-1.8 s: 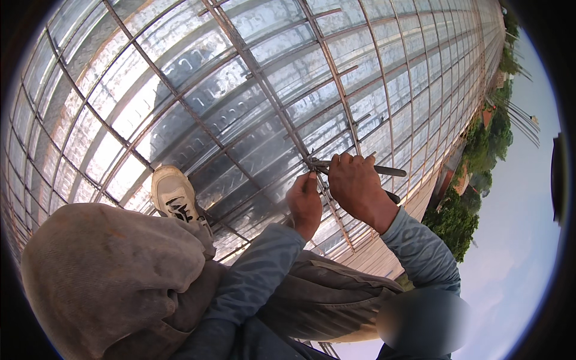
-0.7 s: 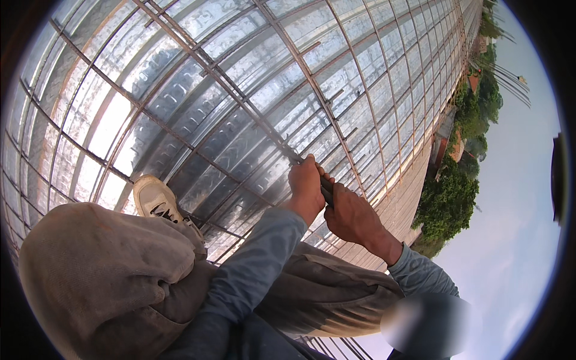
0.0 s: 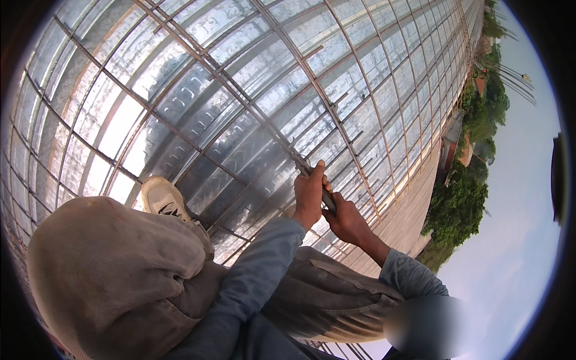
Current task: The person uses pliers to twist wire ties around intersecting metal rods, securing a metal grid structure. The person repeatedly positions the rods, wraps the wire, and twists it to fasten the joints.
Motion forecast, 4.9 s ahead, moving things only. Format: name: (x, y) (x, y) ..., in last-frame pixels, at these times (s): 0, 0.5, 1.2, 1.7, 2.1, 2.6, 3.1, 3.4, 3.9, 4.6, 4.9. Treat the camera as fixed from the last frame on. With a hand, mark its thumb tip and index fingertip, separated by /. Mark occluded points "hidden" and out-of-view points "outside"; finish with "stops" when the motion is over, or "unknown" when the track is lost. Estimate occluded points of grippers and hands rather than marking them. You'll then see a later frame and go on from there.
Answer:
black-handled steel pliers: (320, 187) (332, 190) (323, 188) (331, 176) (335, 180) (336, 176) (338, 166) (337, 166) (338, 143) (338, 119) (356, 164)
left hand: (318, 160)/(323, 177) (319, 151)/(319, 161) (309, 152)/(321, 161) (316, 144)/(325, 153) (323, 146)/(321, 161) (313, 145)/(325, 150) (319, 142)/(326, 151) (320, 145)/(326, 150) (324, 137)/(329, 141) (342, 116)/(345, 114) outside
right hand: (326, 213)/(330, 201) (337, 224)/(353, 211) (332, 215)/(336, 221) (352, 201)/(359, 200) (351, 202)/(358, 196) (357, 194)/(362, 191) (362, 180)/(369, 181) (353, 192)/(365, 189) (361, 178)/(356, 181) (380, 151)/(379, 148) (390, 169)/(392, 166)

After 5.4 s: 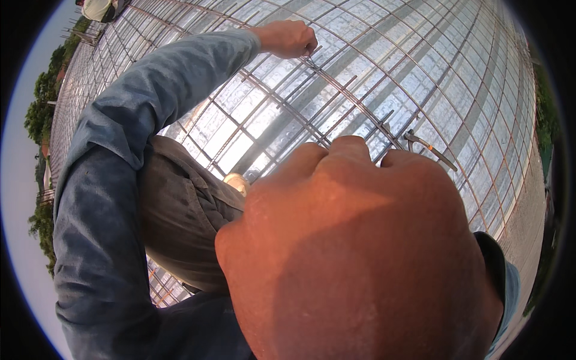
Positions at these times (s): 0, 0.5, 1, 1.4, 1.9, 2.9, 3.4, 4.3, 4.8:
black-handled steel pliers: (421, 147) (421, 147) (421, 147) (421, 147) (421, 147) (421, 147) (413, 153) (412, 162) (423, 144)
thin dark tie wire: (309, 59) (388, 30) (416, 48) (393, 46) (386, 55) (396, 63) hidden hidden (331, 78)
left hand: (307, 50)/(306, 50) (368, 28)/(369, 34) (422, 58)/(411, 66) (391, 42)/(385, 51) (384, 51)/(374, 60) (388, 64)/(384, 59) (350, 79)/(355, 70) (337, 79)/(339, 80) (324, 82)/(328, 80)
right hand: (331, 250)/(327, 226) (411, 40)/(395, 48) (410, 29)/(404, 25) (394, 52)/(387, 38) (395, 60)/(389, 63) (414, 65)/(409, 71) (405, 177)/(401, 175) (402, 123)/(404, 125) (383, 106)/(384, 105)

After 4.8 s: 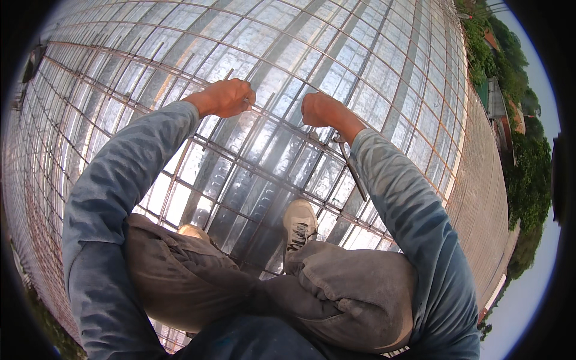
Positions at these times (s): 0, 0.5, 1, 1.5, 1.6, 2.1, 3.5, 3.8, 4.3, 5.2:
thin dark tie wire: (249, 102) (283, 122) (278, 122) (281, 119) (281, 120) (278, 123) (282, 121) (283, 113) (272, 115) (285, 104)
left hand: (243, 108)/(247, 104) (268, 122)/(271, 119) (264, 121)/(267, 120) (275, 111)/(274, 114) (273, 112)/(273, 117) (272, 115)/(272, 114) (280, 113)/(285, 113) (283, 113)/(296, 105) (272, 124)/(281, 114) (286, 117)/(279, 105)
right hand: (307, 115)/(307, 112) (298, 122)/(299, 120) (293, 121)/(293, 125) (288, 126)/(288, 132) (285, 127)/(284, 134) (286, 128)/(280, 134) (292, 132)/(294, 138) (288, 122)/(290, 127) (278, 110)/(281, 112) (288, 105)/(289, 105)

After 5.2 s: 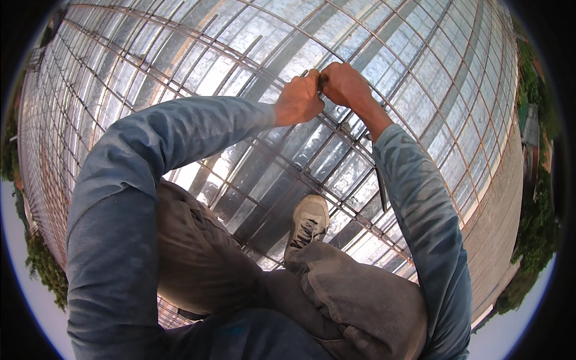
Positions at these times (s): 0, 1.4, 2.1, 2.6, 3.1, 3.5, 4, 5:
black-handled steel pliers: (380, 182) (380, 182) (380, 182) (373, 166) (368, 159) (376, 160) (365, 121) (281, 101)
thin dark tie wire: (320, 85) (324, 99) (331, 105) (331, 105) (328, 105) (326, 107) stops
left hand: (319, 99)/(313, 84) (312, 74)/(281, 82) (337, 124)/(349, 130) (327, 112)/(348, 107) (327, 101)/(348, 107) (333, 103)/(344, 116) (332, 108)/(345, 117) (334, 112)/(350, 116)
right hand: (323, 86)/(325, 85) (332, 105)/(339, 111) (386, 162)/(401, 139) (392, 177)/(402, 135) (396, 182)/(401, 139) (398, 180)/(403, 151) (415, 146)/(412, 134) (363, 111)/(368, 102)

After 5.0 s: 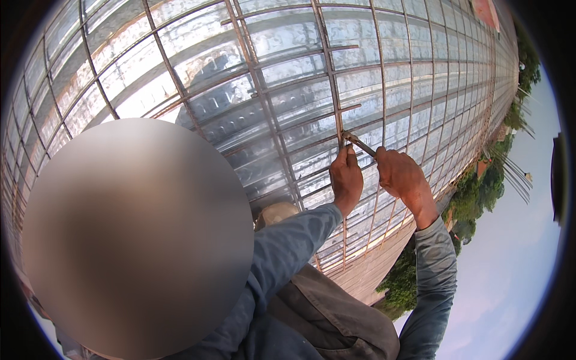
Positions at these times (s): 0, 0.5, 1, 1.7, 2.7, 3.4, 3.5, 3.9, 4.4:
black-handled steel pliers: (371, 151) (375, 163) (383, 158) (380, 163) (374, 171) (368, 165) (368, 178) (372, 194) (336, 214)
left hand: (353, 149)/(358, 156) (361, 133)/(376, 147) (371, 132)/(379, 145) (373, 133)/(377, 147) (376, 137)/(378, 145) (362, 136)/(364, 141) (362, 144)/(364, 153) (369, 160)/(377, 160) (370, 150)/(373, 143)
right hand: (378, 168)/(384, 163) (374, 182)/(375, 168) (405, 169)/(407, 165) (396, 182)/(400, 174) (380, 195)/(383, 202) (373, 190)/(379, 178) (363, 199)/(363, 201) (371, 221)/(354, 208) (358, 214)/(365, 203)

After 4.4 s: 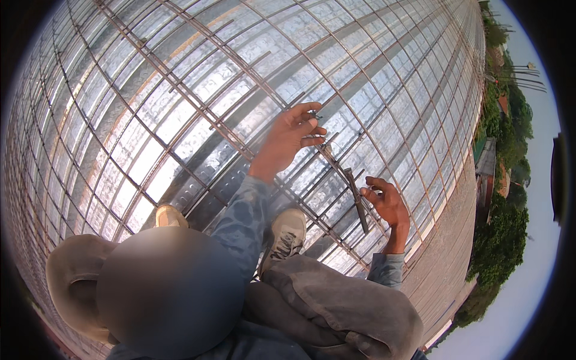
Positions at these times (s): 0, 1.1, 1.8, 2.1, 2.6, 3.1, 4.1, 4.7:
thin dark tie wire: (317, 117) (263, 140) (280, 129) (300, 171) (268, 170) (269, 171) (262, 169) (276, 164)
left hand: (317, 120)/(319, 114) (233, 116)/(248, 116) (244, 125)/(251, 123) (243, 178)/(251, 179) (252, 170)/(258, 167) (254, 169)/(260, 164) (237, 163)/(246, 160) (252, 158)/(247, 160)
right hand: (362, 191)/(369, 179) (271, 142)/(261, 149) (282, 129)/(279, 132) (304, 167)/(306, 168) (279, 167)/(281, 167) (278, 169)/(275, 165) (268, 166)/(272, 168) (273, 164)/(273, 166)

